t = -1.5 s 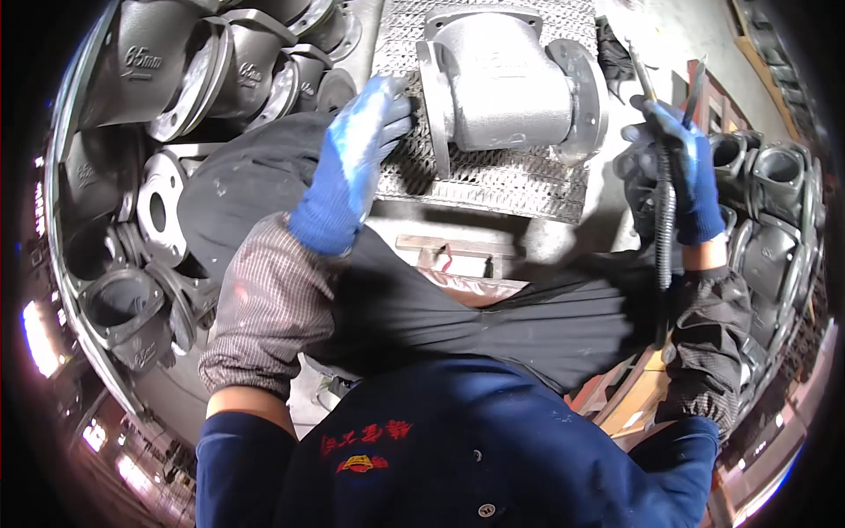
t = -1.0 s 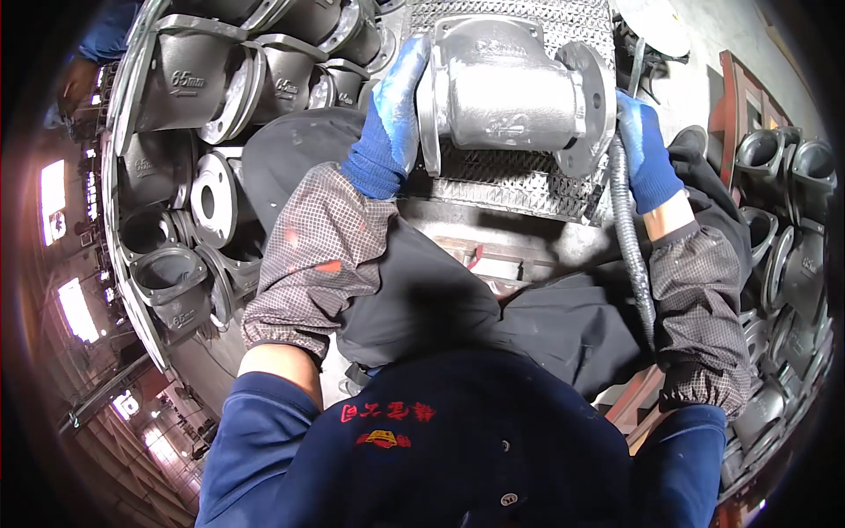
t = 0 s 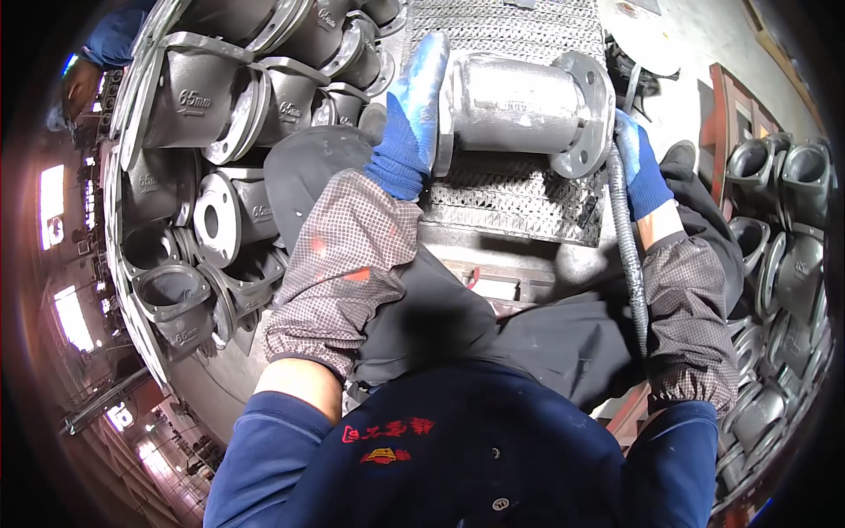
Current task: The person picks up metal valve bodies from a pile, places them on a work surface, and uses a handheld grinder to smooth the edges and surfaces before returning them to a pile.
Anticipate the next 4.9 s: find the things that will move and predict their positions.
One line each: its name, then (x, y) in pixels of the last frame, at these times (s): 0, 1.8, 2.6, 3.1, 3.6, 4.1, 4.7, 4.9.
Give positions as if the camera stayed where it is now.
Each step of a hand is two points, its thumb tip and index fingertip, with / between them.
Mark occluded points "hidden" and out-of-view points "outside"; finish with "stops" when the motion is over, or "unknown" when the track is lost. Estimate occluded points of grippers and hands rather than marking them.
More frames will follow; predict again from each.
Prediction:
grey flanged valve body: (515, 108) (483, 109) (460, 75) (469, 77) (474, 78) (540, 101) (529, 133) (479, 147)
pencil grinder with ribbed hose: (613, 156) (597, 111) (571, 75) (499, 156) (538, 145) (682, 138) (623, 117) (574, 105)
long flat metal file: (630, 99) (606, 64) (604, 73) (517, 137) (617, 145) (687, 159) (647, 105) (605, 99)
left hand: (436, 56)/(441, 36) (414, 64)/(425, 28) (392, 5)/(406, 3) outside/(421, 1) (408, 2)/outside (579, 116)/(571, 38) (455, 38)/(483, 54) (406, 56)/(441, 64)
right hand: (610, 107)/(589, 104) (575, 60)/(553, 66) (555, 67)/(551, 61) (480, 142)/(471, 152) (530, 128)/(505, 121) (683, 114)/(661, 101) (616, 89)/(600, 82) (557, 89)/(548, 76)

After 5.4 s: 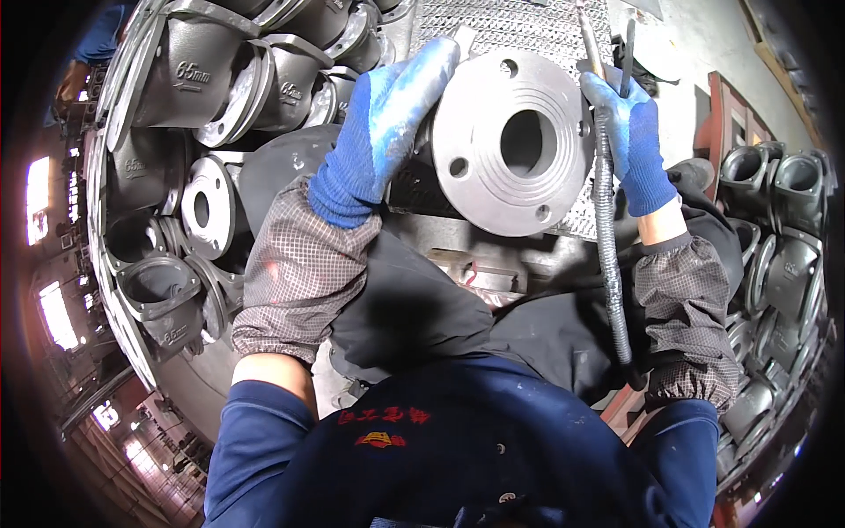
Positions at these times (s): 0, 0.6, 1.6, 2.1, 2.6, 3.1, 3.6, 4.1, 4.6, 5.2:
grey flanged valve body: (508, 143) (533, 149) (527, 148) (499, 158) (501, 153) (508, 152) (513, 150) (495, 137) (483, 134) (485, 130)
pencil grinder with ribbed hose: (601, 106) (607, 141) (614, 187) (588, 178) (591, 178) (578, 250) (580, 249) (598, 163) (553, 175) (626, 176)
long flat metal file: (623, 90) (635, 169) (640, 130) (612, 165) (613, 159) (608, 173) (608, 168) (626, 132) (638, 152) (652, 180)
left hand: (454, 83)/(457, 55) (515, 162)/(541, 107) (462, 88)/(482, 87) (416, 165)/(422, 135) (424, 147)/(429, 108) (462, 161)/(437, 112) (474, 158)/(429, 98) (420, 106)/(431, 77) (402, 78)/(416, 62) (404, 75)/(411, 52)
right hand: (587, 73)/(586, 69) (600, 156)/(613, 120) (612, 129)/(601, 129) (587, 161)/(583, 153) (588, 155)/(584, 148) (582, 180)/(571, 169) (581, 182)/(569, 170) (601, 132)/(599, 120) (545, 182)/(566, 144) (627, 156)/(631, 133)

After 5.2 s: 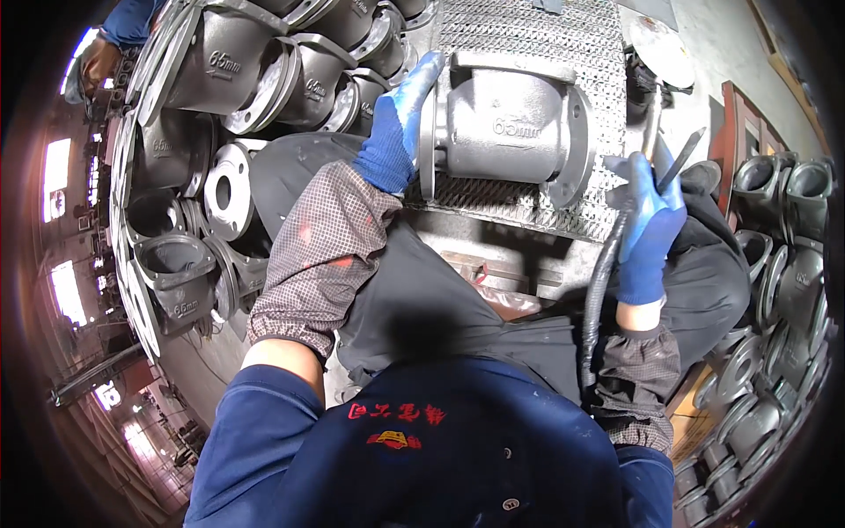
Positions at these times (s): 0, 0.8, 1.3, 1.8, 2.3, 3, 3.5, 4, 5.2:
grey flanged valve body: (504, 128) (545, 103) (517, 132) (516, 111) (516, 125) (523, 129) (512, 153) (504, 140) (511, 137)
pencil grinder with ribbed hose: (639, 178) (614, 187) (625, 167) (611, 164) (604, 186) (600, 200) (616, 177) (612, 168) (661, 220)
long flat metal file: (664, 182) (636, 139) (640, 126) (636, 116) (632, 135) (636, 141) (637, 133) (639, 126) (668, 249)
left hand: (430, 72)/(438, 53) (512, 57)/(513, 26) (461, 68)/(467, 37) (441, 21)/(456, 17) (436, 61)/(466, 70) (455, 84)/(470, 83) (458, 91)/(470, 60) (439, 62)/(447, 39) (476, 84)/(453, 51)
right hand: (639, 157)/(644, 137) (621, 140)/(606, 138) (622, 125)/(603, 124) (616, 117)/(594, 115) (609, 134)/(602, 129) (611, 134)/(604, 126) (605, 138)/(587, 127) (610, 126)/(603, 120) (678, 206)/(648, 185)

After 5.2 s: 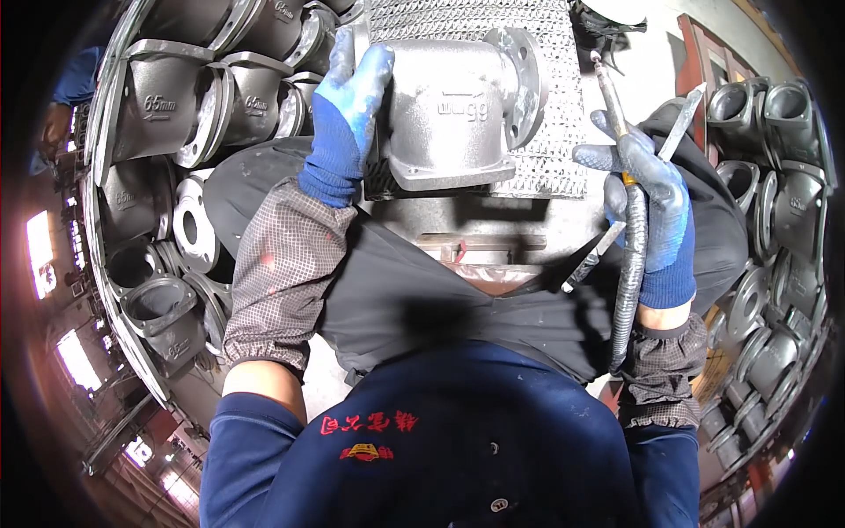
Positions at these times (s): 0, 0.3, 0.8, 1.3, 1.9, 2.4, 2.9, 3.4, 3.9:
grey flanged valve body: (452, 108) (448, 94) (474, 97) (504, 82) (510, 75) stops
pencil grinder with ribbed hose: (626, 161) (592, 194) (628, 143) (630, 142) (492, 181) (466, 158) (478, 161) (469, 158) hidden
long flat metal file: (640, 191) (625, 188) (656, 165) (661, 175) (524, 182) (505, 176) (548, 202) hidden hidden
left hand: (393, 64)/(368, 37) (358, 43)/(369, 35) (443, 31)/outside (466, 118)/(547, 101) (448, 133)/(487, 144) (414, 144)/(448, 116) (418, 115)/(476, 115) (397, 139)/(436, 145) (475, 169)/(470, 183)
right hand: (642, 143)/(605, 127) (604, 171)/(568, 155) (660, 131)/(616, 104) (669, 139)/(628, 100) (500, 174)/(448, 186) (487, 222)/(481, 185) (509, 226)/(492, 203) (468, 209)/(454, 192) outside

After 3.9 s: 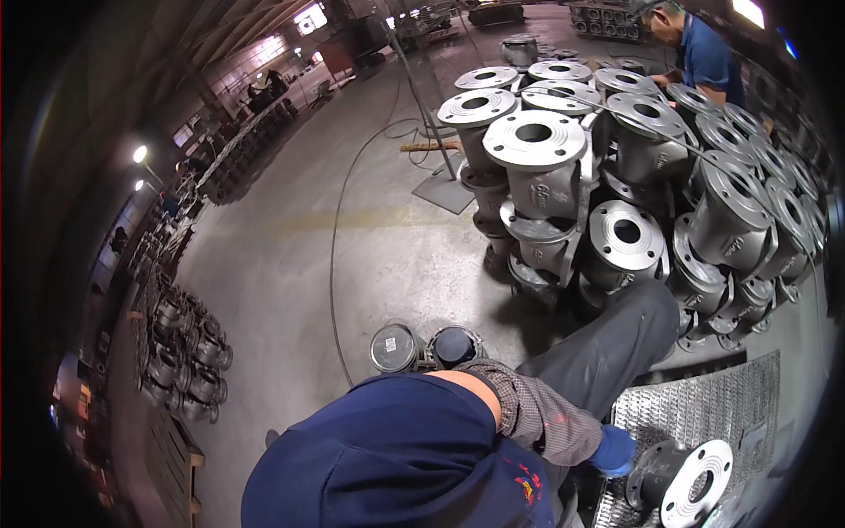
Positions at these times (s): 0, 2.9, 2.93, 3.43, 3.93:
grey flanged valve body: (680, 483) (688, 453) (687, 447) (688, 446) (680, 462)
long flat metal file: hidden (723, 498) (725, 494) (734, 464) (696, 491)
left hand: (626, 463)/(612, 458) (711, 395)/(701, 406) (709, 391)/(698, 403) (714, 383)/(709, 386) (725, 426)/(716, 433)
right hand: (740, 474)/(773, 457) (730, 473)/(735, 463) (731, 467)/(736, 458) (724, 471)/(731, 463) (692, 493)/(697, 488)

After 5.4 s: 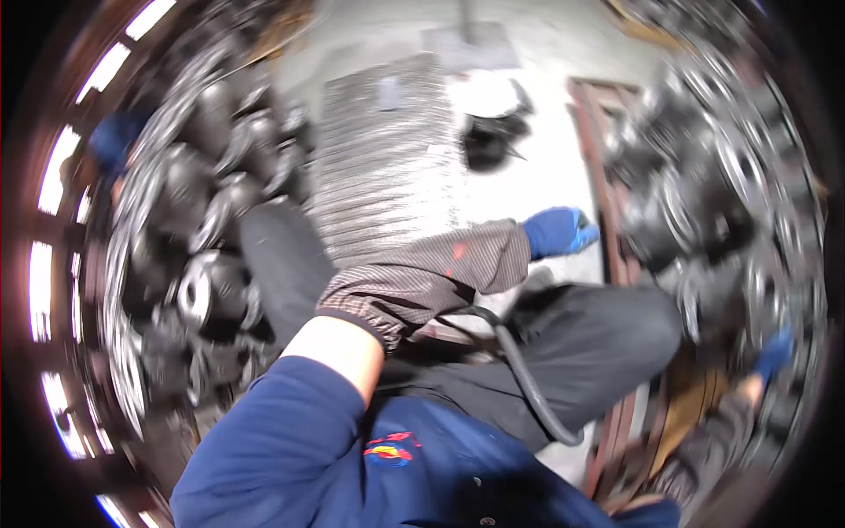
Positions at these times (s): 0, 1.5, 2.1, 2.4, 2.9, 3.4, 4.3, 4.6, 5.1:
long flat metal file: hidden hidden hidden hidden hidden hidden (461, 167) (466, 180) (483, 147)
grey flanged valve body: (172, 195) (172, 195) (176, 201) (178, 208) (313, 172) (362, 191) (357, 198) (398, 212) (400, 210)
left hand: (597, 232)/(581, 239) (101, 223)/(105, 212) (138, 223)/(142, 216) (137, 234)/(146, 223) (262, 170)/(277, 167) (316, 192)/(328, 199) (325, 149)/(330, 160) (371, 171)/(368, 179) (359, 204)/(363, 198)
right hand: (764, 325)/(770, 310) (188, 68)/(199, 68) (201, 138)/(210, 137) (202, 149)/(207, 151) (380, 128)/(379, 135) (418, 150)/(417, 156) (436, 142)/(432, 165) (446, 154)/(443, 179) (469, 157)/(455, 141)

